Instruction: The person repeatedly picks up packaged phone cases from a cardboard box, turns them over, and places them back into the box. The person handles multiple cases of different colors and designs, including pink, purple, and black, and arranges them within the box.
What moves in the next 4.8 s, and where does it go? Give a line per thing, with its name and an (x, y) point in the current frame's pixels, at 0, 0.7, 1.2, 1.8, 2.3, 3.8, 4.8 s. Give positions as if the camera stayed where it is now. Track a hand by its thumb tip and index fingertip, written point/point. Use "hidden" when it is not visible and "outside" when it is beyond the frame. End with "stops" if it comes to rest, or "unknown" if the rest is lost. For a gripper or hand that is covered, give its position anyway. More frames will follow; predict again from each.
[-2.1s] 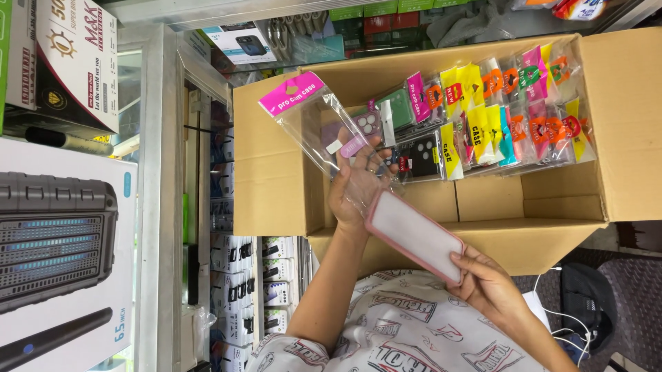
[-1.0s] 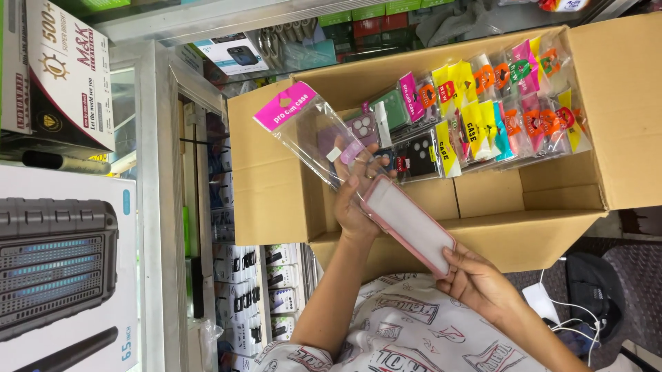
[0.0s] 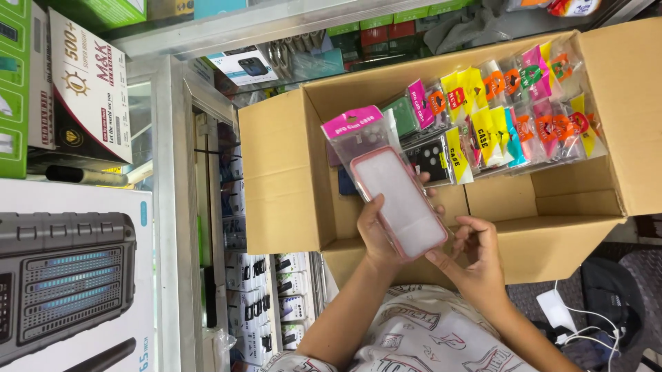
pink phone case with white lining: (398, 203) (469, 183) (506, 200) (527, 233) (522, 235) (508, 226) (502, 224)
clear plastic sleeve with pink header: (380, 178) (464, 176) (503, 196) (522, 224) (517, 227) (504, 218) (500, 216)
left hand: (376, 198)/(412, 168) (467, 223)/(489, 197) (507, 237)/(483, 179) (514, 307)/(540, 272) (523, 310)/(532, 302) (520, 293)/(520, 288) (502, 278)/(493, 287)
right hand: (430, 256)/(458, 219) (513, 246)/(527, 217) (581, 273)/(571, 247) (575, 279)/(566, 271) (578, 278)/(570, 272) (550, 266)/(545, 261) (537, 259)/(542, 263)

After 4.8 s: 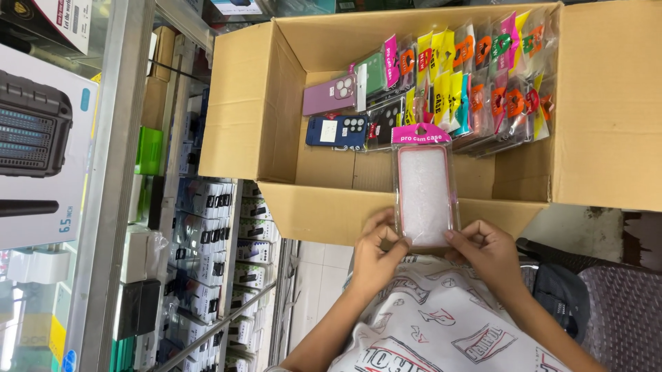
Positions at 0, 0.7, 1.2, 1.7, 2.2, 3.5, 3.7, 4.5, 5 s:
pink phone case with white lining: (425, 195) (425, 201) (424, 195) (418, 203) (430, 195) (405, 207) (404, 168) (344, 105) (338, 100)
clear plastic sleeve with pink header: (425, 187) (425, 191) (423, 187) (417, 194) (429, 185) (421, 202) (421, 160) (352, 103) (347, 98)
left hand: (406, 240)/(396, 246) (405, 238)/(394, 235) (430, 243)/(424, 220) (418, 221)/(421, 215) (415, 236)/(409, 208) (341, 198)/(377, 193) (317, 156)/(349, 159) (302, 137)/(313, 134) (300, 136)/(310, 134)
right hand: (452, 236)/(457, 241) (451, 235)/(457, 222) (447, 236)/(443, 229) (440, 239)/(438, 233) (449, 236)/(446, 228) (461, 197)/(463, 181) (456, 166)/(457, 158) (354, 106)/(358, 102) (356, 111)/(357, 112)

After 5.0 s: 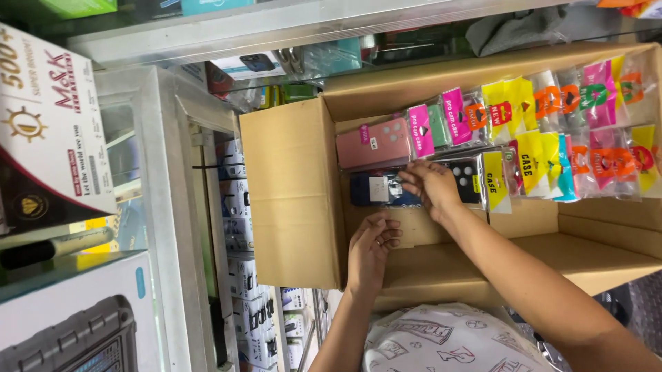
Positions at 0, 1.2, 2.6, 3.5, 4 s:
black case in yellow-header packet: (471, 182) (471, 182) (507, 218) (510, 249) (469, 241)
left hand: (378, 223)/(387, 216) (403, 222)/(409, 229) (484, 230)/(482, 211) (503, 254)/(503, 229) (458, 247)/(459, 235)
right hand: (415, 165)/(413, 164) (523, 226)/(521, 217) (558, 214)/(558, 207) (573, 267)/(572, 254) (576, 193)/(583, 179)

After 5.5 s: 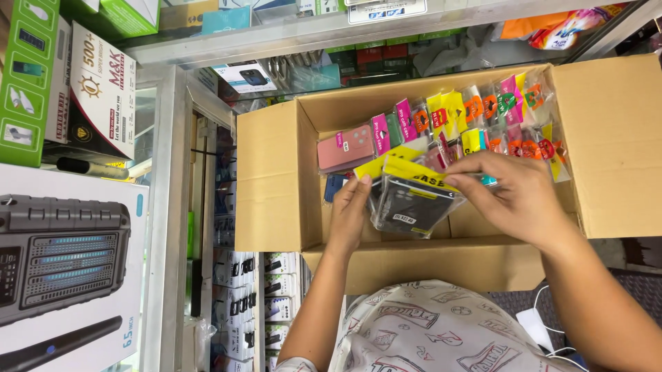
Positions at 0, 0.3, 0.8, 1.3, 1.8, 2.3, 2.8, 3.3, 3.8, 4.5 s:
black case in yellow-header packet: (385, 181) (397, 194) (394, 203) (370, 203) (382, 209) (371, 203) (350, 184) (371, 193) (377, 186) hidden
black case with white label in yellow-header packet: (413, 199) (409, 202) (402, 205) (374, 207) (386, 211) (375, 206) (356, 190) (377, 195) hidden hidden
pink case in yellow-header packet: (468, 148) (468, 148) (468, 148) (468, 148) (457, 152) (454, 146) hidden (350, 222) (324, 229) (376, 217)
left hand: (366, 179)/(379, 169) (372, 183)/(390, 174) (385, 199)/(390, 189) (352, 199)/(359, 191) (365, 208)/(372, 199) (355, 204)/(362, 199) (327, 178)/(338, 169) (357, 184)/(370, 175) (370, 201)/(360, 162) (396, 227)/(379, 191)
right hand: (455, 176)/(455, 171) (432, 170)/(433, 165) (416, 178)/(416, 172) (476, 165)/(488, 156) (469, 158)/(481, 156) (492, 136)/(497, 139) (480, 162)/(489, 155) (403, 173)/(404, 166) (401, 162)/(407, 156) (429, 169)/(424, 147)

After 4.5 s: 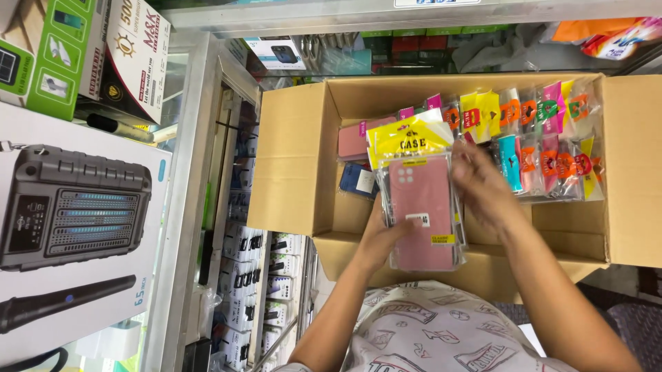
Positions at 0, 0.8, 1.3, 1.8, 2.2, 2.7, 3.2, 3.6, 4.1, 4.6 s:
pink case in yellow-header packet: (421, 203) (433, 228) (385, 194) (386, 188) (383, 188) (380, 182) (391, 186) (366, 176) hidden hidden
maroon cases in yellow-header packets: (484, 112) (484, 112) (484, 112) (475, 110) (469, 111) (467, 96) (519, 124) (406, 177) (385, 186) (388, 188)
left hand: (416, 223)/(403, 185) (415, 256)/(408, 224) (377, 218)/(384, 197) (380, 214)/(382, 190) (378, 215)/(381, 190) (375, 201)/(377, 182) (378, 196)/(383, 181) (370, 200)/(387, 182) (375, 205)/(387, 185) (374, 207)/(380, 186)
right hand: (459, 169)/(454, 146) (440, 246)/(439, 226) (478, 144)/(476, 139) (470, 131)/(482, 124) (462, 133)/(478, 131) (486, 108)/(500, 102) (599, 60)/(583, 59) (417, 111)/(413, 109) (455, 107)/(453, 106) (487, 132)/(501, 126)

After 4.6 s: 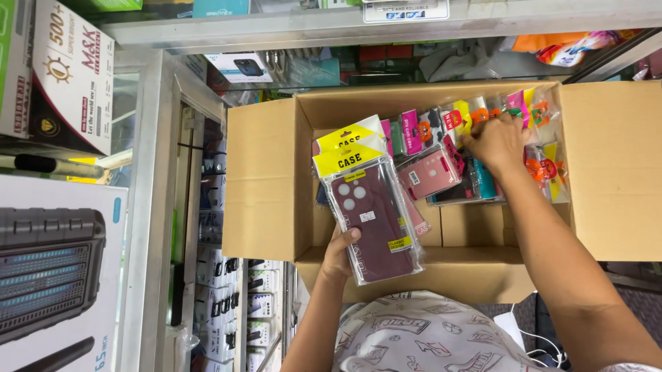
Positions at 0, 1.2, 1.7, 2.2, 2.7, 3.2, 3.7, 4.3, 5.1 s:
clear glitter case in yellow-header packet: (462, 122) (443, 190) (381, 209) (376, 208) (381, 205) (381, 205) (367, 214) hidden hidden
brown case in yellow-header packet: (530, 101) (530, 101) (530, 101) (530, 101) (534, 106) (610, 72) (421, 205) (387, 211) (374, 205)
right hand: (462, 141)/(474, 134) (495, 97)/(495, 108) (380, 137)/(385, 134) (520, 114)/(521, 111) (536, 129)/(543, 128) (641, 112)/(641, 106) (448, 129)/(446, 131) (414, 144)/(418, 128) (559, 184)/(568, 178)

